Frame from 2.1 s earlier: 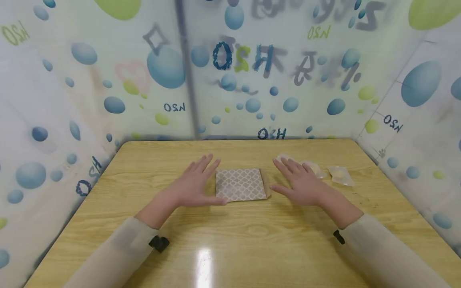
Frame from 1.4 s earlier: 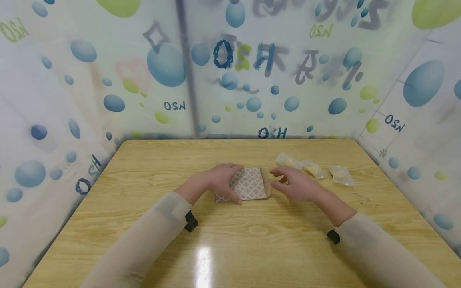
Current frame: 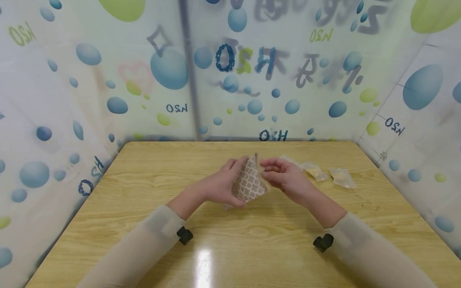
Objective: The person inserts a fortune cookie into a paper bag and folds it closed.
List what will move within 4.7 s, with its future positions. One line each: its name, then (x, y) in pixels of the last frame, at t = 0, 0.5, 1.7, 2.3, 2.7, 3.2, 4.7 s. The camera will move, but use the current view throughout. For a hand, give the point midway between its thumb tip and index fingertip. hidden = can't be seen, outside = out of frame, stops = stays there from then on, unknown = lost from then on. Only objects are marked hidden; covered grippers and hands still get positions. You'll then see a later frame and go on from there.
patterned brown paper bag: (248, 183) (247, 182) (245, 178) (246, 179) (240, 177) stops
fortune cookie in clear wrapper: (342, 178) (342, 178) (342, 178) (342, 178) (342, 178) (342, 178) (299, 171)
left hand: (243, 181) (245, 179) (239, 178) (238, 180) (232, 179) stops
right hand: (258, 170) (256, 170) (255, 169) (259, 172) (282, 167) (342, 167) (294, 165)

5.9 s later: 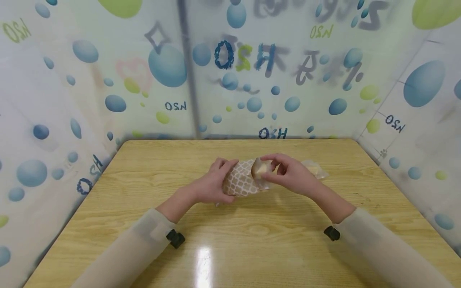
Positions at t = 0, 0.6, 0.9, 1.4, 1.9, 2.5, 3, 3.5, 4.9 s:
fortune cookie in clear wrapper: (314, 169) (314, 169) (314, 169) (314, 169) (314, 169) (317, 173) (306, 169) (277, 171) (258, 175)
right hand: (258, 168) (258, 171) (256, 174) (266, 169) (312, 159) (311, 171) (302, 164) (278, 166) (255, 171)

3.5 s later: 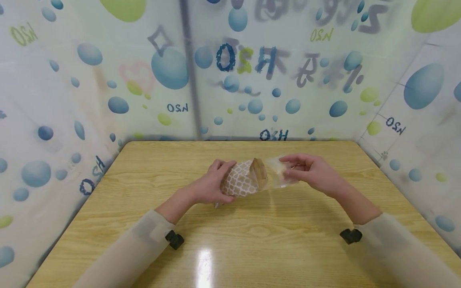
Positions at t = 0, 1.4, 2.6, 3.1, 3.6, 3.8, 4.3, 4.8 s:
fortune cookie in clear wrapper: (278, 172) (259, 176) hidden hidden hidden hidden hidden hidden
fortune cookie in clear wrapper: (290, 164) (290, 164) (290, 164) (290, 164) (290, 164) (290, 164) (288, 164) (292, 176)
right hand: (279, 167) (256, 172) (254, 176) (252, 178) (276, 160) (287, 157) (284, 163) (285, 171)

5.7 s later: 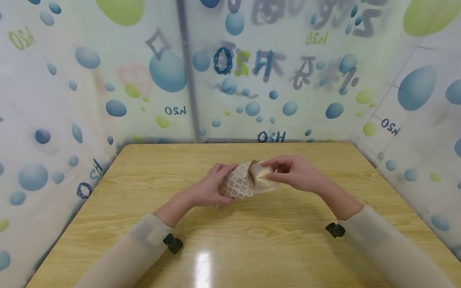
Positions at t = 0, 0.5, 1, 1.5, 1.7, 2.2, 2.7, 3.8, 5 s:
patterned brown paper bag: (238, 182) (238, 183) (239, 182) (240, 182) (239, 181) (240, 180) (240, 181) (241, 181) (245, 174)
fortune cookie in clear wrapper: (264, 178) (261, 173) (259, 173) (255, 174) (253, 173) (254, 173) (253, 173) (252, 175) hidden
left hand: (232, 183) (232, 183) (231, 183) (234, 182) (231, 182) (232, 182) (233, 182) (236, 183) (240, 177)
right hand: (261, 171) (258, 169) (256, 171) (250, 173) (257, 167) (256, 172) (252, 174) (250, 176) (249, 163)

